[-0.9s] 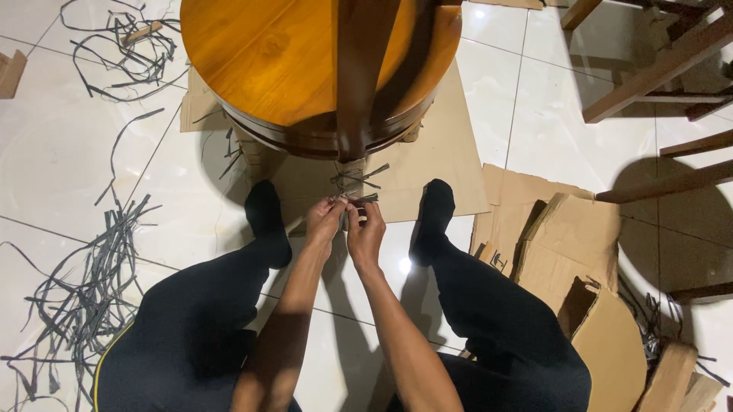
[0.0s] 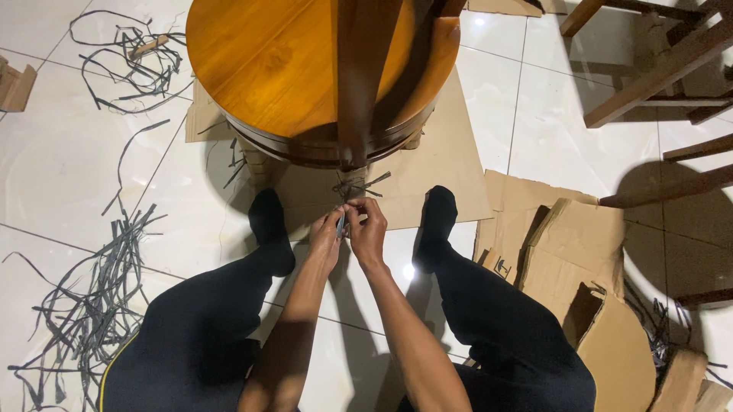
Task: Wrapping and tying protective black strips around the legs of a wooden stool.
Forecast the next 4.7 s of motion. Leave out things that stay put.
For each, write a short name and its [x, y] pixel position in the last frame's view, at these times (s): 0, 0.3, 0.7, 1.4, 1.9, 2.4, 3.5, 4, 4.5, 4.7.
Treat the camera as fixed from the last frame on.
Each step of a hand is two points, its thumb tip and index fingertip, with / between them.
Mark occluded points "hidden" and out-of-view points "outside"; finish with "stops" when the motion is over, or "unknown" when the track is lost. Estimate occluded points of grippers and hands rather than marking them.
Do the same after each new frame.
black tying strip: [346, 209] [346, 209] [343, 206] [347, 208] [345, 206] [346, 206] [347, 207] [353, 204] [355, 203] [359, 201]
left hand: [344, 208]/[342, 213] [344, 209]/[343, 214] [341, 205]/[340, 211] [341, 208]/[342, 210] [342, 211]/[340, 210] [341, 208]/[340, 213] [329, 206]/[328, 204] [320, 209]/[319, 206] [349, 209]/[348, 211] [357, 211]/[356, 213]
right hand: [345, 206]/[348, 204] [347, 208]/[345, 208] [346, 212]/[343, 207] [343, 211]/[343, 206] [349, 210]/[344, 208] [352, 212]/[346, 209] [361, 211]/[353, 216] [368, 204]/[363, 206] [366, 205]/[365, 205] [371, 201]/[366, 201]

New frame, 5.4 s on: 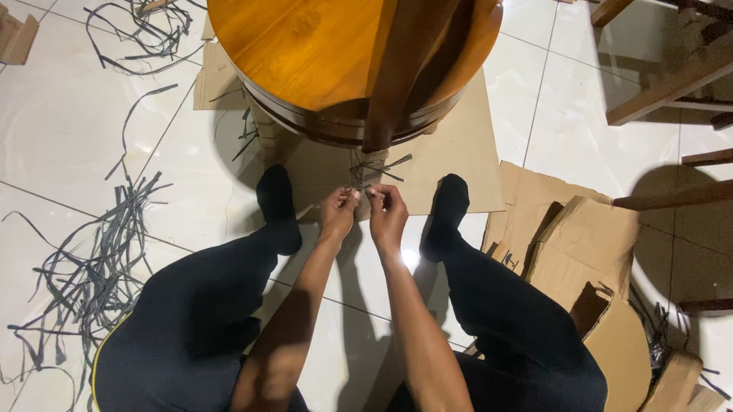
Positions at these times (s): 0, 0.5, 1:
left hand: [357, 194]/[356, 192] [345, 183]/[349, 185] [352, 211]/[349, 201]
right hand: [372, 189]/[371, 188] [375, 189]/[370, 201] [393, 199]/[386, 201]

